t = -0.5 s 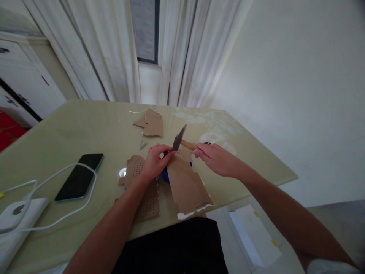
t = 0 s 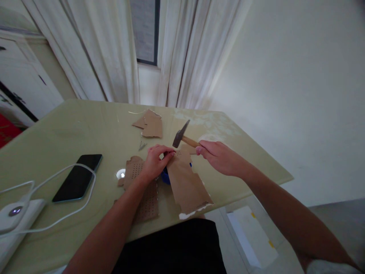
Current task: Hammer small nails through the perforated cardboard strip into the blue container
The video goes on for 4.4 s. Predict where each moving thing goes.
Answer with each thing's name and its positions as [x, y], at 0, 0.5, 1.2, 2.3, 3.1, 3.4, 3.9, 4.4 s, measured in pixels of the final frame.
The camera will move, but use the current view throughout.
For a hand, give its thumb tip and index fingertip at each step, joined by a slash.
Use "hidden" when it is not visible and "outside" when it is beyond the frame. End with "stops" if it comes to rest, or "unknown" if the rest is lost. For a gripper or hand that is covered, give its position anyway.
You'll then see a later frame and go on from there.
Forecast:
wooden-handled hammer: [197, 145] [196, 147] [197, 148] [195, 149] [188, 155] [207, 133] [212, 133] [214, 130]
left hand: [173, 153]/[174, 153] [173, 153]/[175, 154] [174, 153]/[175, 155] [178, 161]/[174, 152] [177, 161]/[176, 152] [173, 154]/[172, 146] [172, 147]/[175, 154] [168, 148]/[172, 158]
right hand: [195, 148]/[202, 157] [195, 149]/[200, 158] [195, 149]/[200, 158] [193, 152]/[197, 161] [190, 155]/[193, 163] [204, 127]/[200, 136] [212, 132]/[207, 138] [201, 134]/[202, 141]

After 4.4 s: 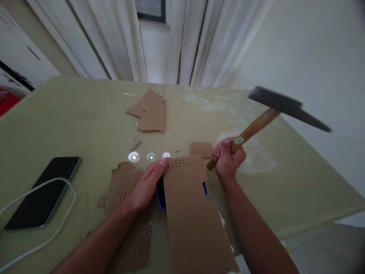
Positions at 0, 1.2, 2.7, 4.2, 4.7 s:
wooden-handled hammer: [251, 131] [249, 128] [247, 127] [248, 126] [241, 128]
long cardboard strip with perforated end: [193, 215] [191, 219] [191, 221] hidden [193, 232]
left hand: [165, 158]/[175, 167] [175, 172]/[179, 169] [165, 161]/[173, 171] unknown
right hand: [225, 138]/[224, 146] [219, 137]/[218, 150] stops

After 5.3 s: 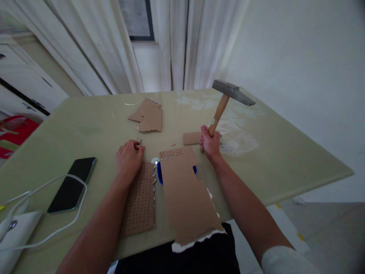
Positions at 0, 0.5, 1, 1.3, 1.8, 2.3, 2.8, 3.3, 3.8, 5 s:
small nail: hidden hidden [143, 138] [168, 152] [174, 154] [174, 146] [178, 151] stops
left hand: [142, 147]/[139, 145] [139, 147]/[138, 149] [141, 143]/[142, 139] [164, 151]/[165, 151] [171, 154]/[171, 154] [171, 148]/[172, 148] [176, 150]/[177, 151] stops

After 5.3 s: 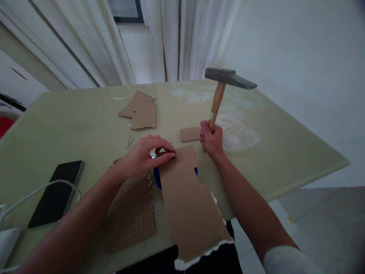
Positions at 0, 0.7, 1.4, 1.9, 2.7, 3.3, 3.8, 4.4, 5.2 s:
wooden-handled hammer: [214, 110] [223, 147] [220, 161] [212, 168] [212, 170] [217, 170] [212, 172] [218, 172] [211, 174]
left hand: [173, 154]/[174, 154] [173, 157]/[174, 156] [172, 158]/[174, 157] [173, 158]/[174, 159] [173, 160]/[173, 162] [173, 160]/[174, 162] [173, 161]/[173, 162] [173, 159]/[174, 159] [175, 169]/[173, 155]
right hand: [202, 120]/[206, 134] [222, 164]/[238, 176] [221, 184]/[247, 199] [216, 184]/[244, 199] [215, 184]/[242, 199] [215, 185]/[243, 201] [214, 184]/[240, 202] [215, 187]/[241, 204] [207, 185]/[227, 199]

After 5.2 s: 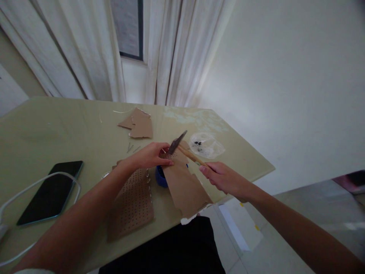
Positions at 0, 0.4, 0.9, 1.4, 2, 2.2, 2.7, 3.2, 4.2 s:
wooden-handled hammer: [198, 162] [202, 152] [204, 128] [202, 133] [206, 131] [207, 131] [204, 133] stops
small nail: hidden hidden hidden [138, 147] [139, 150] [145, 143] [174, 147] [174, 152] [175, 152]
left hand: [173, 164]/[170, 156] [173, 162]/[172, 153] [167, 153]/[169, 151] [136, 147]/[132, 150] [136, 150]/[132, 153] [146, 143]/[141, 145] [175, 148]/[172, 149] [173, 152]/[172, 154] [174, 152]/[173, 154]
right hand: [196, 166]/[207, 178] [201, 155]/[208, 167] [198, 130]/[197, 140] [193, 136]/[193, 147] [198, 133]/[197, 145] [198, 134]/[197, 145] [196, 135]/[196, 146] stops

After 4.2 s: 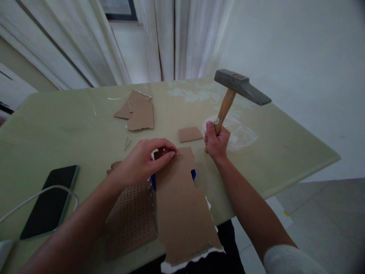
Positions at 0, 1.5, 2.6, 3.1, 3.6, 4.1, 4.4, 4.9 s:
wooden-handled hammer: [221, 115] [221, 115] [220, 114] [220, 115] [223, 116] [250, 169] [240, 186] [233, 181]
left hand: [175, 154]/[175, 155] [176, 153]/[177, 154] [176, 155]/[176, 156] [176, 155]/[175, 156] [176, 157]/[176, 158] [177, 161]/[176, 160] stops
right hand: [208, 123]/[210, 136] [208, 122]/[210, 135] [207, 122]/[210, 135] [207, 122]/[210, 135] [214, 124]/[209, 132] [247, 173]/[238, 185] [223, 191]/[228, 200] [217, 183]/[223, 197]

